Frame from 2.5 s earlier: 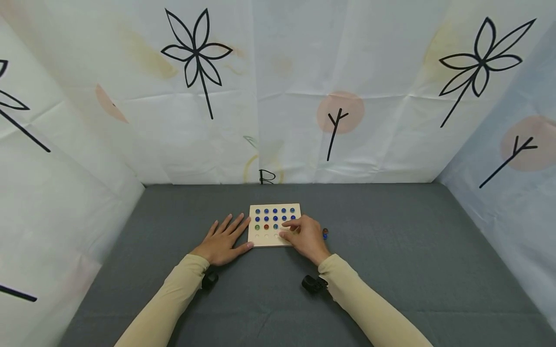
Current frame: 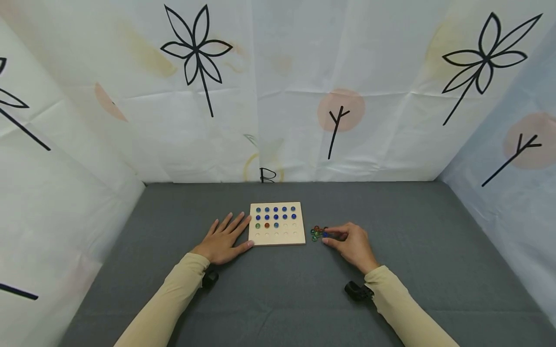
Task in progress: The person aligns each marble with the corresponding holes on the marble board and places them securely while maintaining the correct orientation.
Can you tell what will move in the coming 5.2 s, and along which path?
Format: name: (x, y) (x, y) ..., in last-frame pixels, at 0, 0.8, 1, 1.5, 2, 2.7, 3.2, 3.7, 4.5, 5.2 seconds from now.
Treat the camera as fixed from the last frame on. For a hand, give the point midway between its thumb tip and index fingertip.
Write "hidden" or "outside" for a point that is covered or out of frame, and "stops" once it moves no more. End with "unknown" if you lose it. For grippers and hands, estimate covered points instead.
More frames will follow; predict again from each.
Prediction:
blue glass marble: (325, 235) (324, 237) (324, 237) (325, 236) (320, 233) (308, 230) (300, 227) (290, 225) (286, 225) (285, 224)
right hand: (324, 237) (323, 240) (323, 240) (324, 239) (320, 237) (306, 234) (298, 230) (289, 227) (284, 226) (283, 225)

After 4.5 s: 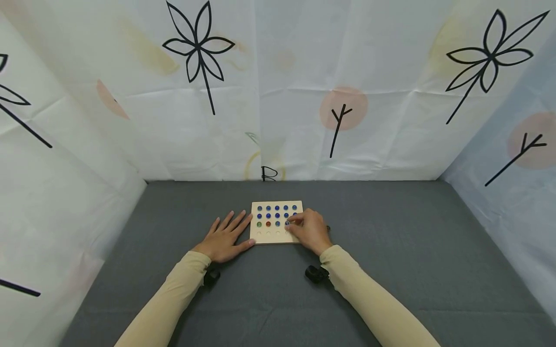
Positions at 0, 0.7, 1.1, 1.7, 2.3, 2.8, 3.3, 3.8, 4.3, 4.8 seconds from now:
right hand: (285, 225) (284, 224) (284, 224) (286, 224) (297, 225) (305, 228) (312, 233) (313, 238) (314, 241) (314, 244)

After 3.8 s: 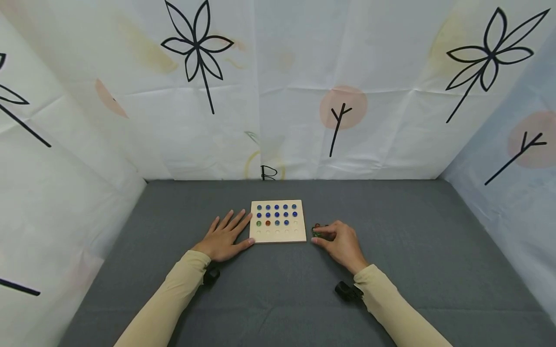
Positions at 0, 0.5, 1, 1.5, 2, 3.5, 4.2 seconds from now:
green glass marble: (315, 235) (315, 237) (315, 240) (317, 239) (312, 231) (297, 221) (296, 221)
right hand: (313, 237) (314, 240) (314, 243) (315, 242) (311, 234) (294, 223) (293, 223)

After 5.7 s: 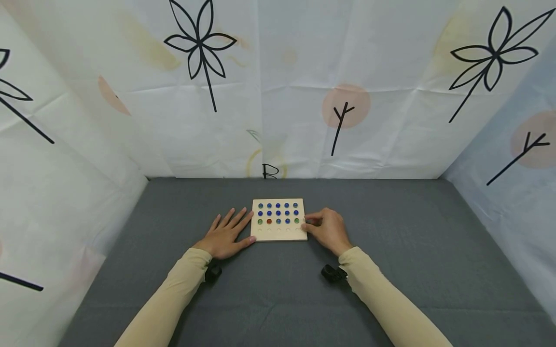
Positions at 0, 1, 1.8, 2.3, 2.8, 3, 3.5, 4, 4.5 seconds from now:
reddish-brown glass marble: hidden hidden (329, 225) (328, 225) (330, 225) (327, 225) (318, 225) (306, 226) (293, 228)
right hand: (302, 224) (320, 228) (328, 227) (327, 228) (329, 228) (327, 228) (316, 229) (304, 230) (290, 231)

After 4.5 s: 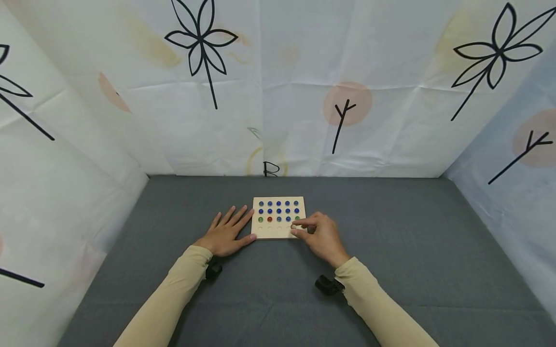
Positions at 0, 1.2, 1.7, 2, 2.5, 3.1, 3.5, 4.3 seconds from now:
reddish-brown glass marble: (294, 227) (269, 227) (265, 228) (264, 228) stops
right hand: (291, 229) (265, 228) (261, 229) (260, 230) (257, 227) (257, 228) (260, 229) (276, 233)

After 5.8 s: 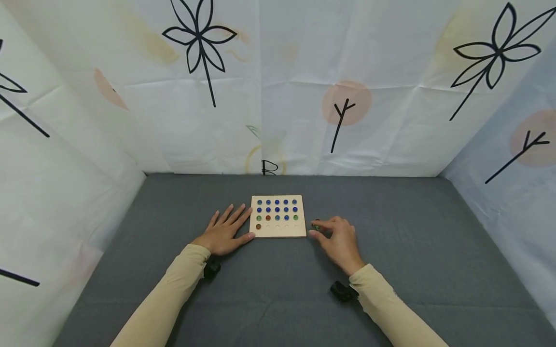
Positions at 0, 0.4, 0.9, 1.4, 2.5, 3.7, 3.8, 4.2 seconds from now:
green glass marble: (318, 227) (318, 227) (318, 228) (317, 229) (317, 231) (301, 228) (298, 229) (287, 229)
right hand: (310, 230) (316, 229) (317, 231) (316, 232) (316, 234) (299, 232) (296, 232) (284, 231)

